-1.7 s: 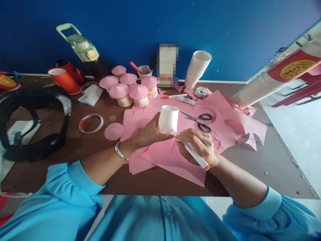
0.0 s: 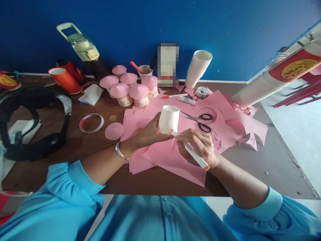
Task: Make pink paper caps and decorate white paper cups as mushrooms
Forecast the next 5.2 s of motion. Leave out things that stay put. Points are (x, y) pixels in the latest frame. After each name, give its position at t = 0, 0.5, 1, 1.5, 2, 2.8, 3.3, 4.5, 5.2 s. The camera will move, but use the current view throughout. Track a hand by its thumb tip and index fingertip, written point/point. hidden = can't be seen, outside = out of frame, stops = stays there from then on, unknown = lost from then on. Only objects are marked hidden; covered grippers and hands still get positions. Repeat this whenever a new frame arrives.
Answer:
white marker with orange end: (194, 154) (195, 153) (198, 152) (199, 151) (197, 152) (198, 152) (200, 150) (197, 153) (196, 154)
left hand: (178, 137)/(173, 120) (177, 135)/(173, 116) (169, 132)/(173, 132) (170, 133)/(175, 119) (171, 135)/(174, 133) (171, 135)/(176, 127) (169, 133)/(174, 126) (168, 142)/(175, 134) (173, 137)/(178, 123)
right hand: (179, 139)/(175, 139) (181, 140)/(177, 139) (185, 138)/(181, 138) (183, 138)/(180, 137) (182, 138)/(178, 137) (183, 138)/(179, 137) (185, 140)/(182, 133) (182, 140)/(179, 141) (181, 140)/(179, 142)

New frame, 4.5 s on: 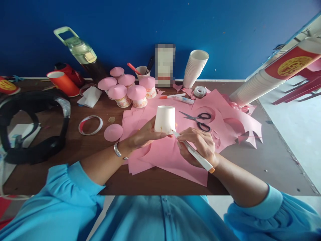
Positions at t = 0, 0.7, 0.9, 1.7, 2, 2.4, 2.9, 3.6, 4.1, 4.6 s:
white marker with orange end: (195, 153) (194, 154) (194, 154) (195, 154) (197, 144) (191, 147) (195, 154) stops
left hand: (165, 142)/(173, 134) (171, 137)/(176, 123) (171, 137)/(177, 125) (171, 139)/(178, 130) (169, 132)/(173, 129) (173, 137)/(175, 121) (173, 137)/(175, 124) (175, 137)/(176, 125) stops
right hand: (180, 140)/(177, 141) (179, 140)/(177, 142) (178, 139)/(177, 142) (179, 140)/(176, 141) (182, 137)/(182, 129) (178, 140)/(176, 132) (178, 141)/(175, 139) stops

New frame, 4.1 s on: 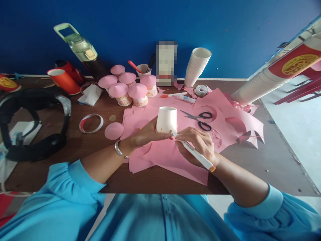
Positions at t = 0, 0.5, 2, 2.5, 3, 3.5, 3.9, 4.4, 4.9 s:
left hand: (176, 136)/(177, 124) (176, 137)/(178, 124) (173, 134)/(175, 127) (174, 136)/(177, 122) (166, 137)/(173, 134) (172, 135)/(177, 127) (169, 138)/(176, 130) (173, 135)/(178, 125) (171, 135)/(177, 130)
right hand: (177, 141)/(175, 140) (177, 140)/(175, 139) (180, 139)/(180, 135) (179, 144)/(177, 140) stops

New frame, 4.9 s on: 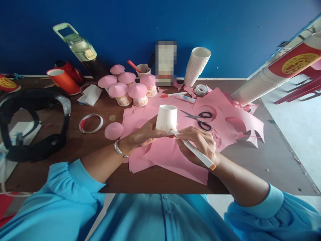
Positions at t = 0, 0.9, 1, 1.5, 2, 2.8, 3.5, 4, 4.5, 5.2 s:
left hand: (171, 135)/(177, 130) (167, 135)/(171, 132) (168, 136)/(173, 132) (166, 133)/(171, 130) (169, 133)/(173, 132) (168, 134)/(177, 132) (166, 134)/(174, 133) (169, 134)/(177, 122) (166, 127)/(173, 120) (168, 130)/(175, 118)

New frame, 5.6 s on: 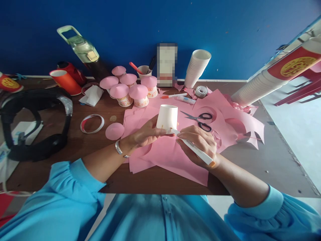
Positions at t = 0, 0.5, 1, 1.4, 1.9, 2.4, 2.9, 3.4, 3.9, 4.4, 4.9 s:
white marker with orange end: (194, 148) (195, 148) (195, 149) (196, 149) (194, 149) (197, 143) (189, 138) (199, 148) (196, 153) (194, 151) (193, 150)
left hand: (170, 131)/(175, 118) (168, 132)/(174, 118) (169, 132)/(175, 120) (169, 132)/(175, 117) (171, 133)/(177, 119) (167, 128)/(173, 119) (170, 132)/(176, 127) (173, 133)/(177, 126) (175, 134)/(175, 121) stops
right hand: (179, 138)/(178, 137) (180, 138)/(178, 136) (180, 138)/(178, 138) (180, 138)/(179, 138) (180, 138)/(178, 138) (186, 135)/(181, 129) (179, 135)/(176, 130) (185, 140)/(180, 132) (182, 142)/(179, 143) stops

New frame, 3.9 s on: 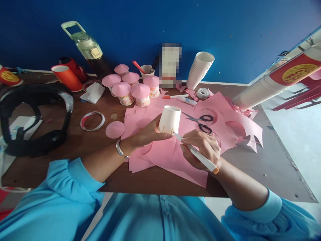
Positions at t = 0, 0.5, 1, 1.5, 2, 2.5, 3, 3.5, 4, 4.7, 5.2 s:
white marker with orange end: (197, 154) (196, 152) (195, 151) (195, 152) (194, 148) (195, 143) (191, 126) (192, 121) (192, 122) (179, 130) (164, 137)
orange marker cap: hidden hidden hidden hidden hidden hidden hidden (161, 108) (148, 105) (139, 128) (143, 132)
left hand: (177, 135)/(177, 122) (177, 136)/(176, 123) (177, 135)/(175, 123) (178, 136)/(176, 123) (177, 136)/(176, 124) (179, 139)/(178, 122) (170, 129)/(166, 115) (175, 133)/(163, 106) (156, 108)/(151, 100) (147, 131)/(140, 130) (144, 133)/(145, 131)
right hand: (184, 143)/(181, 143) (183, 141)/(180, 141) (182, 141)/(180, 141) (182, 142)/(180, 141) (182, 142)/(180, 136) (184, 139)/(179, 134) (180, 131)/(180, 117) (174, 132)/(185, 109) (188, 129)/(186, 116) (177, 136)/(177, 136) (168, 140)/(171, 140)

